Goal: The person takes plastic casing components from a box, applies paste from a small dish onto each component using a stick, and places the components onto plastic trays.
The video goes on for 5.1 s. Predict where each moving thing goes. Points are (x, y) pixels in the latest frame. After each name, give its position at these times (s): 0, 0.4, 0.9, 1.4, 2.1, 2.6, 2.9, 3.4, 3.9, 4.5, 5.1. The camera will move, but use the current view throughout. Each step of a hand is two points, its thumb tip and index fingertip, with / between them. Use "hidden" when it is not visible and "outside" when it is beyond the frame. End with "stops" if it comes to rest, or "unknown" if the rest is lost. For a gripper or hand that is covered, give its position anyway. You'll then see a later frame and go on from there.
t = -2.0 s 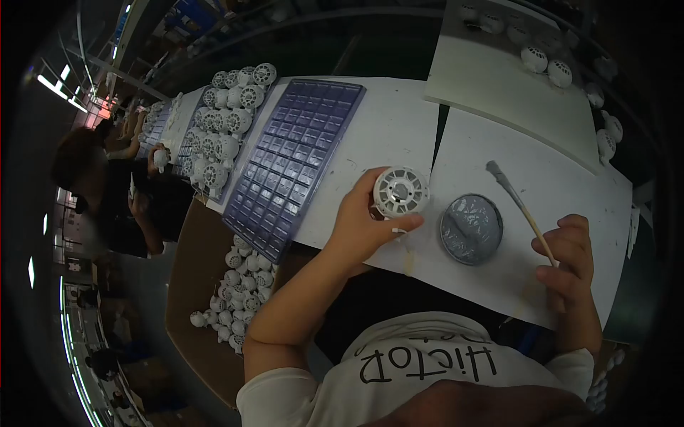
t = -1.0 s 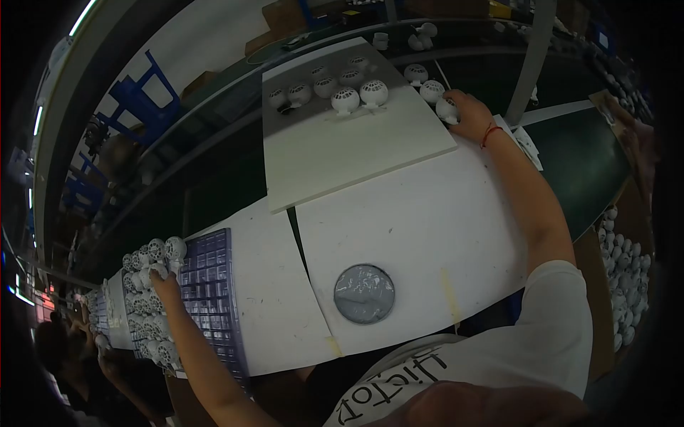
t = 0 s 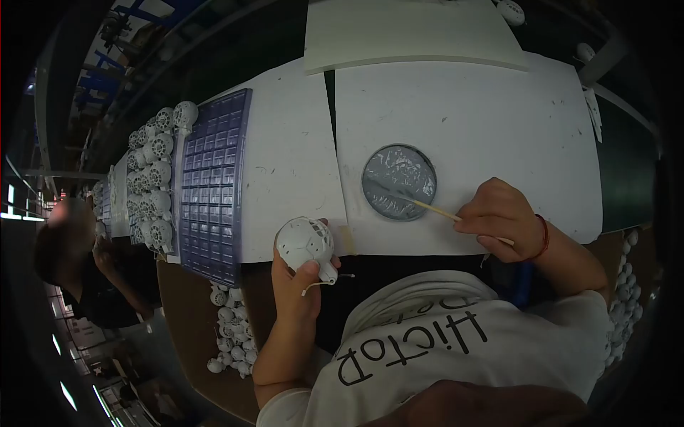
wooden paste stick: (444, 213) (454, 214) (462, 184) (391, 236) (387, 193) outside (529, 1) (420, 66) (437, 207) (450, 196) (446, 187)
white round plastic casing: (305, 244) (345, 249) (343, 245) (350, 216) (315, 173) (204, 103) stops
white round plastic casing: (586, 52) (586, 52) (586, 52) (586, 52) (586, 52) (586, 52) (528, 8) (421, 120) (300, 244) (305, 244) (323, 238)
left hand: (314, 261)/(302, 222) (352, 271)/(341, 225) (367, 267)/(328, 217) (379, 241)/(337, 187) (337, 193)/(292, 154) (214, 107)/(188, 106) (210, 110)/(180, 110) (407, 157)/(431, 128) (319, 261)/(295, 215) (330, 268)/(305, 218) (349, 256)/(320, 210)
right hand: (478, 236)/(462, 230) (486, 217)/(469, 219) (495, 180)/(474, 189) (440, 263)/(431, 264) (449, 227)/(438, 236) (543, 47)/(531, 13) (520, 39)/(523, 12) (426, 161)/(413, 88) (477, 219)/(459, 219) (485, 177)/(468, 193) (490, 192)/(473, 197)

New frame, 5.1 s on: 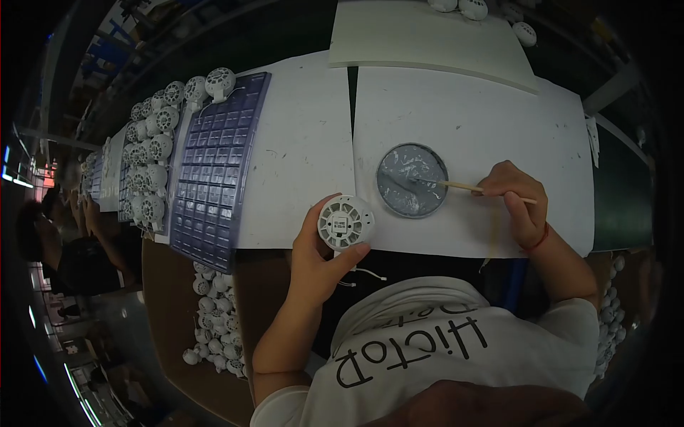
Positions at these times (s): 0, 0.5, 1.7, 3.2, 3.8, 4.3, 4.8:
wooden paste stick: (465, 187) (403, 231) (526, 6) (471, 196) (471, 190) (472, 178) (403, 217)
white round plastic casing: (345, 223) (361, 213) (249, 78) stops
white round plastic casing: (524, 34) (524, 34) (524, 34) (297, 221) (309, 219) (335, 209) (367, 190)
left hand: (364, 246)/(337, 198) (382, 238)/(354, 191) (264, 84)/(230, 73) (334, 243)/(297, 190) (343, 237)/(313, 191) (361, 228)/(330, 183) (380, 218)/(352, 173)
right hand: (506, 195)/(489, 198) (459, 256)/(447, 263) (550, 64)/(535, 41) (505, 199)/(490, 202) (497, 170)/(483, 191) (507, 199)/(494, 194) (457, 245)/(445, 247)

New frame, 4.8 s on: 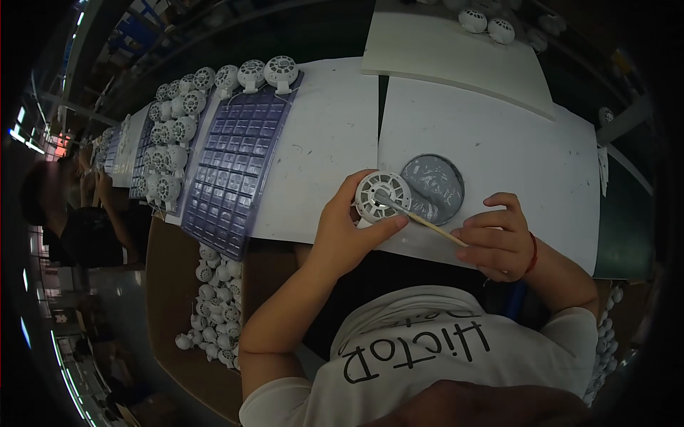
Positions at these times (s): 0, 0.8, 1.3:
wooden paste stick: (424, 222) (477, 122) (570, 48)
white round plastic casing: (383, 197) (310, 149) (214, 106)
left hand: (403, 221)/(379, 175) (323, 163)/(292, 137) (219, 108)/(198, 117)
right hand: (472, 253)/(461, 253) (510, 197)/(506, 202) (569, 96)/(565, 73)

